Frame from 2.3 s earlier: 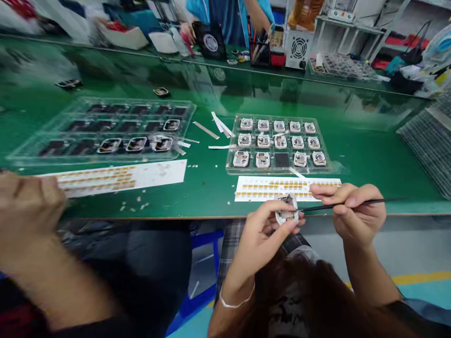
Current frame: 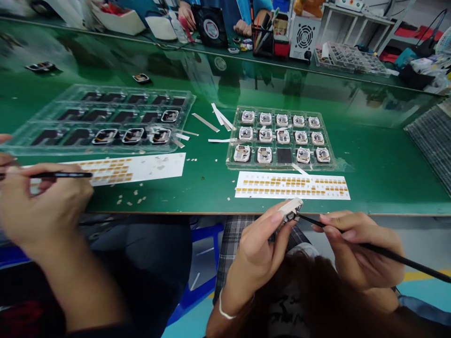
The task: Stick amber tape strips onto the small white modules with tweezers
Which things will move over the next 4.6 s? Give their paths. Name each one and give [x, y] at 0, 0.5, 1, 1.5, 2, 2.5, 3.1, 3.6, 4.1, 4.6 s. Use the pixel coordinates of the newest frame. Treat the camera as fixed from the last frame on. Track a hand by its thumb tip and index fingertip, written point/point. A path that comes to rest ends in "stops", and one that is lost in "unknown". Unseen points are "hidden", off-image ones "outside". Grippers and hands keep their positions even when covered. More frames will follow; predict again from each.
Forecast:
black tweezers: [373, 247] [380, 245] [375, 234] [357, 219] [349, 224] [356, 224] [334, 186] [328, 185] [334, 186] [335, 191]
small white module: [290, 210] [285, 219] [286, 216] [289, 221] [294, 228] [288, 218] [273, 208] [271, 211] [270, 217] [277, 220]
left hand: [288, 227]/[294, 210] [288, 233]/[270, 206] [289, 230]/[269, 201] [294, 236]/[275, 198] [290, 241]/[278, 209] [293, 235]/[277, 208] [285, 219]/[280, 196] [285, 224]/[279, 194] [283, 227]/[274, 206] [290, 232]/[284, 210]
right hand: [324, 236]/[341, 240] [347, 239]/[367, 247] [332, 232]/[348, 236] [336, 228]/[353, 224] [341, 245]/[355, 235] [351, 237]/[359, 227] [328, 189]/[331, 182] [319, 187]/[326, 181] [327, 187]/[333, 182] [321, 194]/[332, 190]

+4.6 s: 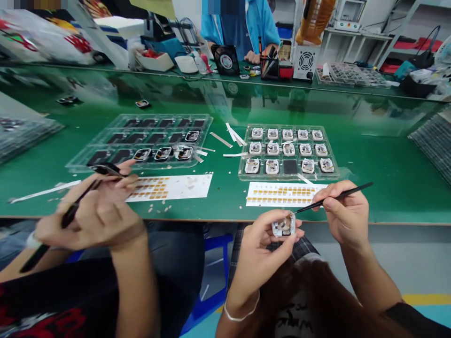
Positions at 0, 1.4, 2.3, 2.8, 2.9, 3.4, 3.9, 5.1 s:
black tweezers: [334, 198] [338, 211] [337, 208] [348, 211] [350, 212] [351, 212] [355, 215] [357, 215]
small white module: [284, 225] [284, 223] [283, 218] [289, 217] [288, 218] [287, 221] [287, 223] hidden
left hand: [296, 237]/[290, 216] [280, 232]/[284, 209] [288, 230]/[277, 199] [284, 226]/[296, 230] [283, 227]/[296, 231] [280, 225]/[293, 227] [278, 227]/[290, 215] unknown
right hand: [322, 200]/[332, 197] [322, 213]/[333, 212] [322, 209]/[334, 207] [330, 212]/[345, 212] [332, 214]/[345, 214] [329, 215]/[345, 215] [332, 220]/[347, 218] [332, 222]/[347, 218]

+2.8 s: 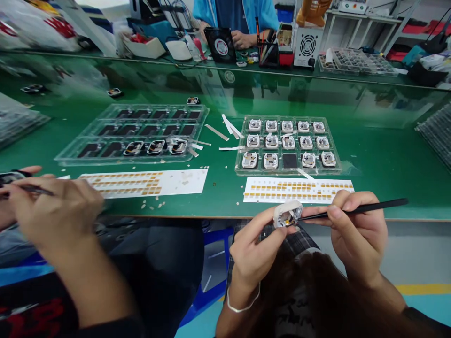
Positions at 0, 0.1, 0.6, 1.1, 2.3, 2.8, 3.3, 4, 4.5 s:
black tweezers: [352, 210] [355, 212] [356, 212] [361, 216] [363, 216] [370, 222] [365, 218] [367, 219] [378, 226]
small white module: [288, 215] [287, 216] [286, 219] [286, 222] hidden [288, 227] stops
left hand: [282, 224]/[296, 230] [282, 225]/[295, 231] [278, 223]/[292, 226] [276, 225]/[289, 214] unknown
right hand: [333, 211]/[349, 211] [334, 213]/[350, 214] [331, 215]/[350, 215] [335, 220]/[352, 219] [335, 222]/[353, 219] [332, 228]/[353, 225] [334, 224]/[354, 221] [334, 225]/[353, 222] [355, 229]/[368, 220]

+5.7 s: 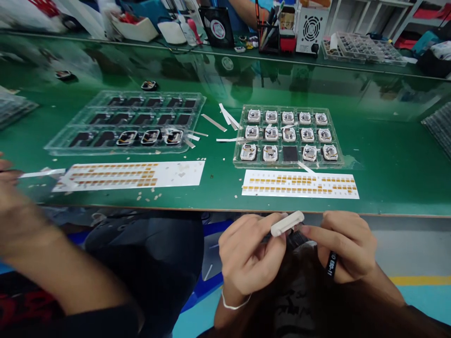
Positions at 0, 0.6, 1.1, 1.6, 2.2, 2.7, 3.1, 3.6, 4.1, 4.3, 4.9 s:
black tweezers: [333, 255] [322, 251] [345, 251] [380, 251] [370, 260] [339, 208] [323, 203] [357, 223] [343, 211] [324, 204] [388, 207]
small white module: [288, 223] [285, 219] [283, 217] [278, 213] [277, 211] [279, 214] [278, 215] [278, 214] [277, 214] [278, 215] [277, 222]
left hand: [280, 228]/[287, 228] [280, 223]/[288, 228] [282, 224]/[288, 231] [279, 222]/[286, 224] [280, 222]/[287, 224] [278, 223]/[287, 225] [279, 222]/[288, 225] [278, 221]/[286, 224] [278, 221]/[287, 223] [279, 222]/[288, 225] [278, 223]/[278, 235]

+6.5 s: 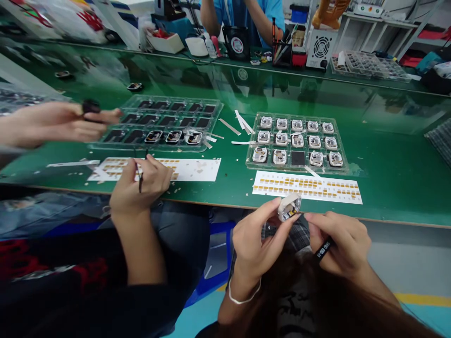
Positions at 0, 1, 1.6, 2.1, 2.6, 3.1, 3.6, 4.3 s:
black tweezers: [330, 243] [311, 185] [313, 146] [308, 155] [292, 161] [293, 157] [285, 141] [324, 192]
small white module: [290, 207] [285, 194] [298, 153] [295, 158] hidden hidden hidden [299, 157]
small white module: [280, 157] [280, 157] [280, 157] [280, 157] [280, 157] [280, 157] [298, 158] [253, 218]
left hand: [290, 216]/[278, 201] [290, 207]/[286, 187] [259, 200]/[272, 198] [110, 155]/[125, 156] unknown
right hand: [311, 233]/[300, 218] [290, 194]/[286, 189] [299, 149]/[303, 145] [297, 154]/[298, 158] [286, 164]/[281, 161] [282, 163]/[282, 159] [278, 154]/[281, 150] [296, 190]/[295, 187]

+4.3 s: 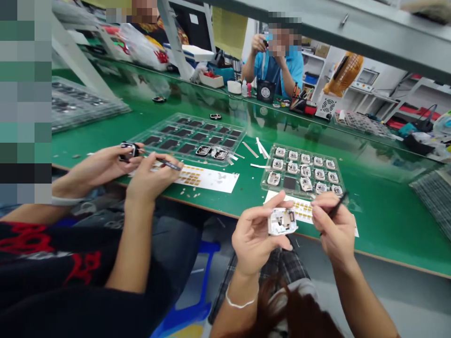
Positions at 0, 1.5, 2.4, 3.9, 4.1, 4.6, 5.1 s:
black tweezers: [333, 212] [326, 271] [333, 213] [337, 204] stops
small white module: [283, 222] [273, 232] [261, 204] [289, 218] stops
left hand: [294, 247]/[275, 214] [276, 266]/[274, 242] [258, 200]/[259, 197] [297, 221]/[300, 215] stops
right hand: [311, 208]/[309, 206] [309, 260]/[306, 254] [327, 209]/[325, 202] [331, 198]/[338, 204] stops

